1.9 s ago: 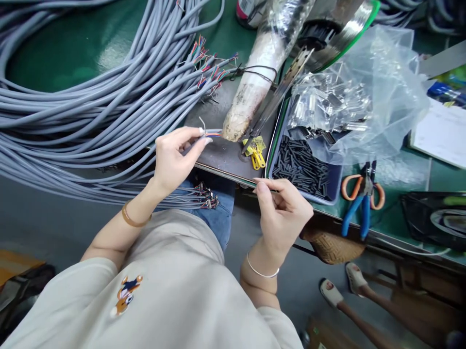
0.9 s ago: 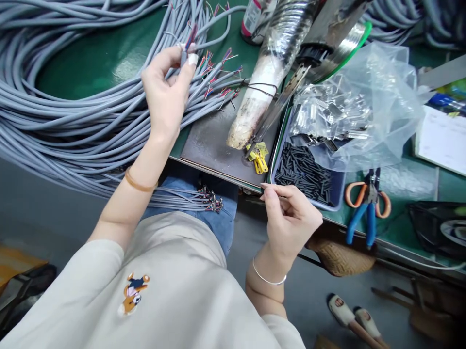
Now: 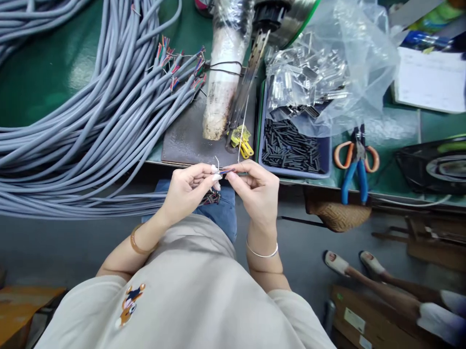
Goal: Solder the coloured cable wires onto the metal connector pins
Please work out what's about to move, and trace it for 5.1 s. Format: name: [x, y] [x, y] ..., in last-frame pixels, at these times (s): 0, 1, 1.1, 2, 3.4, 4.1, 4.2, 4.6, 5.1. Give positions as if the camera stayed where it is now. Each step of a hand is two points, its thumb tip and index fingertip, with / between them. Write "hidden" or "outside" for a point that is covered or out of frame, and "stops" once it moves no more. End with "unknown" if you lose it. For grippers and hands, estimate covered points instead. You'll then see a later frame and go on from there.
grey cable with coloured wire ends: [218, 174] [215, 177] [215, 177] [216, 174] [212, 173] [214, 174] [215, 174] [215, 183] [216, 174]
left hand: [226, 176]/[219, 178] [229, 180]/[215, 185] [230, 183]/[215, 187] [224, 179]/[216, 175] [221, 176]/[209, 174] [224, 179]/[212, 175] [228, 183]/[213, 176] [225, 186]/[226, 188] [229, 177]/[216, 175]
right hand: [228, 172]/[222, 172] [224, 174]/[221, 179] [225, 174]/[221, 179] [226, 175]/[224, 176] [220, 172]/[220, 175] [226, 173]/[224, 174] [223, 173]/[223, 176] [227, 178]/[229, 186] [239, 169]/[236, 170]

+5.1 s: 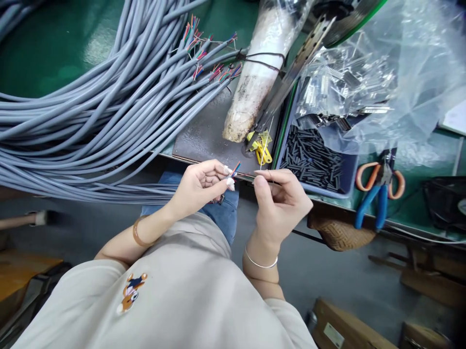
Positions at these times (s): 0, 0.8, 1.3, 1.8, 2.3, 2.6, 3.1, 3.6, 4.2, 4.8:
grey cable with coloured wire ends: [229, 176] [227, 182] [225, 182] [230, 177] [230, 176] [229, 175] [185, 183] [226, 189] [229, 192] [217, 164]
thin silver solder wire: [264, 153] [262, 154] [261, 154] [258, 158] [258, 158] [260, 155] [257, 165] [270, 154] [340, 167] [334, 115]
left hand: [244, 183]/[228, 178] [234, 183]/[238, 179] [233, 183]/[238, 182] [238, 183]/[234, 177] [246, 188]/[229, 178] [245, 186]/[226, 178] [190, 190]/[186, 184] [242, 204]/[224, 191] [243, 200]/[228, 195] [230, 167]/[216, 165]
right hand: [255, 175]/[251, 176] [240, 177]/[239, 179] [238, 178]/[238, 180] [234, 183]/[233, 187] [252, 179]/[245, 183] [246, 178]/[240, 175] [243, 192]/[233, 186] [230, 189]/[234, 201] [327, 206]/[325, 187] [337, 122]/[337, 125]

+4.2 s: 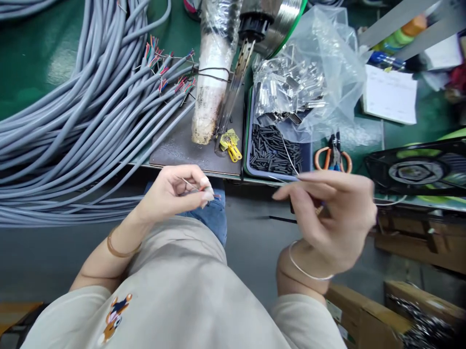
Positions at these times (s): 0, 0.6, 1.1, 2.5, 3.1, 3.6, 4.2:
grey cable with coloured wire ends: [204, 191] [192, 168] [199, 168] [199, 159] [201, 160] [199, 161] [199, 163]
metal multi-pin connector: hidden hidden [249, 185] [222, 159] stops
thin silver solder wire: [289, 156] [286, 114] [256, 149] [228, 145] [229, 143] [228, 144] [234, 140]
left hand: [217, 197]/[204, 195] [204, 169]/[192, 169] [217, 177]/[203, 172] [222, 158]/[203, 162] [224, 158]/[205, 164] [219, 159]/[204, 164] [216, 157]/[204, 164]
right hand: [286, 190]/[282, 174] [290, 119]/[289, 121] [261, 177]/[272, 184] [224, 171]/[225, 173] [224, 171]/[225, 173] [225, 170]/[225, 173] [221, 169]/[220, 170]

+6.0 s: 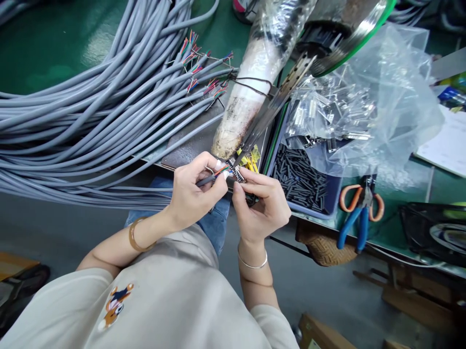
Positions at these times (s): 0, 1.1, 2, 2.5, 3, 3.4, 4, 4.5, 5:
grey cable with coloured wire ends: [210, 178] [210, 179] [211, 177] [208, 184] [198, 191] [203, 189] [211, 178] [212, 176] [209, 180]
metal multi-pin connector: [236, 174] [234, 172] [236, 171] [233, 177] [223, 188] [224, 184] [234, 173] [237, 171] [232, 171]
thin silver solder wire: [255, 160] [253, 159] [258, 156] [251, 163] [284, 177] [251, 171] [255, 160] [257, 156] [254, 159]
left hand: [224, 175]/[219, 180] [225, 176]/[220, 179] [226, 175]/[222, 179] [225, 183]/[220, 181] [200, 196]/[198, 190] [213, 196]/[203, 188] [226, 175]/[216, 174] [229, 172]/[218, 175] [231, 177]/[220, 178]
right hand: [233, 183]/[236, 187] [232, 182]/[235, 187] [232, 181]/[238, 186] [230, 187]/[232, 192] [221, 194]/[234, 192] [228, 198]/[230, 203] [234, 186]/[236, 191] stops

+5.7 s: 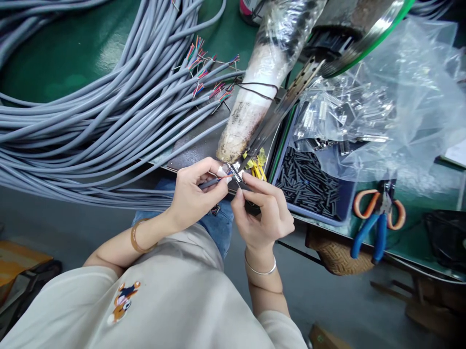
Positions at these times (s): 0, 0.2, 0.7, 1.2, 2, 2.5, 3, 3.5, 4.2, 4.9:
grey cable with coloured wire ends: [214, 182] [214, 187] [217, 186] [216, 179] [214, 184] [214, 180] [215, 178] [215, 179] [215, 178] [213, 193]
metal multi-pin connector: [237, 175] [236, 175] [236, 179] [239, 171] [234, 173] [234, 172] [238, 167] [237, 171] [235, 171] [239, 197]
thin silver solder wire: [261, 163] [260, 164] [259, 166] [261, 161] [258, 162] [262, 159] [259, 156] [261, 157] [263, 158] [258, 177]
left hand: [233, 180]/[224, 182] [228, 188]/[226, 179] [237, 197]/[223, 189] [230, 178]/[224, 183] [234, 182]/[227, 184] [230, 177]/[221, 181] [232, 176]/[227, 179] [231, 178]/[225, 182] [233, 176]/[222, 179] [240, 201]/[224, 199]
right hand: [235, 189]/[237, 195] [240, 188]/[241, 196] [242, 190]/[242, 194] [240, 184]/[241, 190] [240, 184]/[242, 189] [237, 183]/[238, 187] [236, 179]/[238, 180] [237, 182]/[240, 186] [236, 182]/[238, 188] [233, 202]/[238, 208]

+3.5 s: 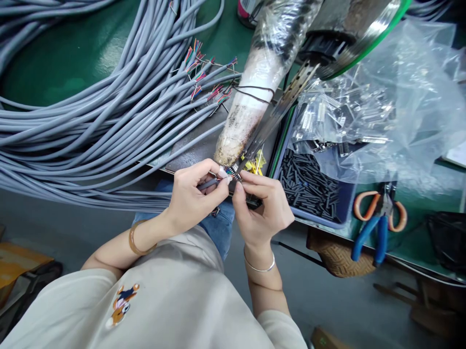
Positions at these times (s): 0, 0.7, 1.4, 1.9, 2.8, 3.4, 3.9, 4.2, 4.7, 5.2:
grey cable with coloured wire ends: [213, 181] [213, 180] [211, 196] [207, 195] [212, 207] [210, 187] [213, 181] stops
metal multi-pin connector: [234, 174] [233, 174] [237, 199] [227, 194] [233, 205] [228, 189] [234, 176] [236, 174] stops
thin silver solder wire: [258, 160] [260, 161] [256, 179] [256, 192] [258, 180] [256, 182] [256, 167] [255, 163] stops
left hand: [229, 180]/[223, 185] [231, 179]/[220, 182] [237, 205]/[221, 202] [215, 201]/[218, 194] [227, 216]/[222, 216] [228, 196]/[213, 192] [231, 185]/[221, 184] [233, 181]/[222, 183] [233, 180]/[222, 182] [230, 177]/[223, 180]
right hand: [235, 184]/[238, 189] [234, 184]/[236, 190] [231, 205]/[236, 211] [235, 208]/[232, 207] [235, 204]/[227, 188] [253, 204]/[260, 202] [237, 191]/[238, 197] [238, 185]/[240, 191] [237, 185]/[238, 191] [233, 183]/[236, 187]

